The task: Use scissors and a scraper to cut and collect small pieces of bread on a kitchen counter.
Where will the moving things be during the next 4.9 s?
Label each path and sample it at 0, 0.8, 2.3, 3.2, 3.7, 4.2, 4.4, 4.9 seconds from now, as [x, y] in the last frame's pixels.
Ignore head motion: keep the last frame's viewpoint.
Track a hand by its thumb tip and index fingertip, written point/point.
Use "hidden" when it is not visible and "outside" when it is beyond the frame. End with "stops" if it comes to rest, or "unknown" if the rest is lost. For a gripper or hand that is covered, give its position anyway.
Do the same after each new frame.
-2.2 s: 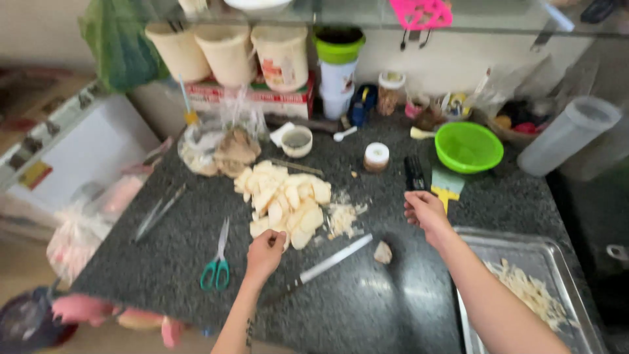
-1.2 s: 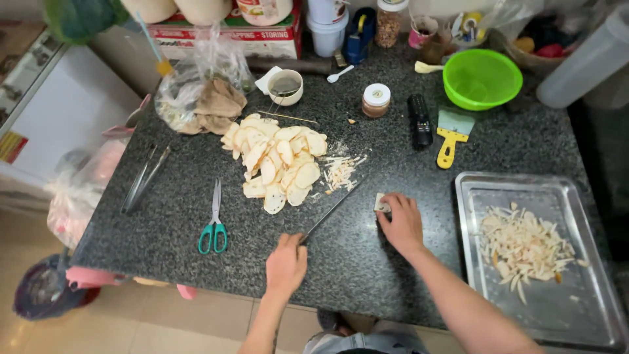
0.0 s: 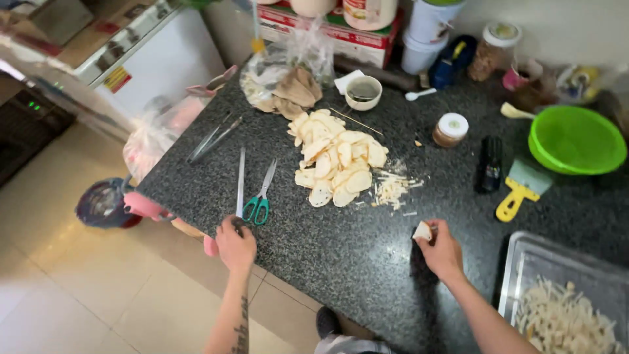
teal-handled scissors: [260, 196] [260, 196] [401, 210] [400, 212] [400, 211] [401, 210] [402, 208] [397, 208]
small piece of sliced bread: [423, 232] [416, 192] [435, 194] [432, 193] [429, 195] [426, 197] [423, 198] [433, 192]
left hand: [244, 228]/[236, 218] [258, 213]/[259, 200] [404, 230]/[397, 217] [400, 230]/[394, 220] [400, 232]/[396, 223] [400, 230]/[397, 221] [400, 229]/[398, 218] [396, 228]/[393, 215]
right hand: [416, 240]/[428, 225] [418, 196]/[415, 195] [429, 192]/[427, 196] [427, 190]/[424, 195] [424, 191]/[422, 197] [420, 196]/[420, 201] [417, 197]/[417, 202] [430, 191]/[429, 194]

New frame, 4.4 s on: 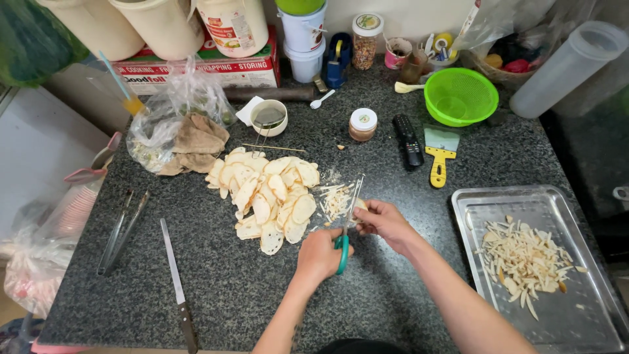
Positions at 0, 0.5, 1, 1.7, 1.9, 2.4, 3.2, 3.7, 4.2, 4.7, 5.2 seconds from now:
small piece of sliced bread: [361, 206] [366, 196] [369, 193] [368, 193] [369, 194] [364, 202] [367, 199] [372, 195] [369, 196] [367, 199] [362, 205]
right hand: [354, 210]/[357, 212] [363, 199]/[364, 201] [363, 196]/[365, 199] [363, 197]/[364, 199] [364, 197]/[365, 201] [359, 206]/[361, 210] [363, 202]/[364, 202] [367, 199]/[368, 201] [364, 201]/[365, 202] [362, 205]/[363, 207] [358, 211]/[359, 212]

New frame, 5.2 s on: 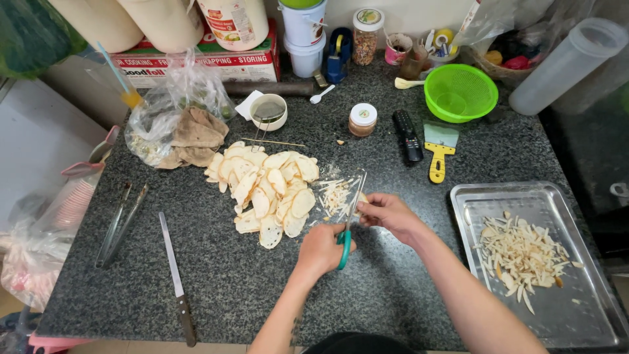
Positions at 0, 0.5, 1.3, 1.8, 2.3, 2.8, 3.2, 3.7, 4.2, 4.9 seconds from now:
small piece of sliced bread: [362, 199] [365, 194] [367, 187] [365, 190] [361, 195] [360, 198] [366, 186] [367, 187] [366, 188] [363, 193]
right hand: [358, 205]/[359, 206] [362, 199]/[363, 199] [363, 191]/[363, 193] [361, 195]/[361, 196] [357, 200]/[358, 202] [356, 204]/[357, 204] [363, 190]/[365, 188] [362, 191]/[362, 192] [361, 192]/[361, 193] [360, 198]/[360, 198]

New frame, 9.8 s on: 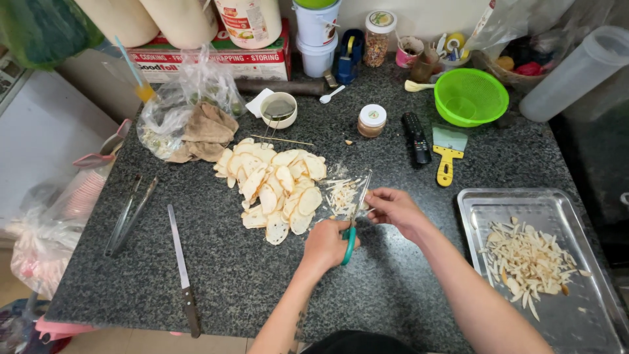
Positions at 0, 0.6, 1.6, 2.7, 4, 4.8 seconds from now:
right hand: [366, 198]/[366, 198] [370, 190]/[371, 188] [364, 198]/[365, 197] [370, 189]/[370, 187] [364, 201]/[363, 198] [369, 187]/[369, 184]

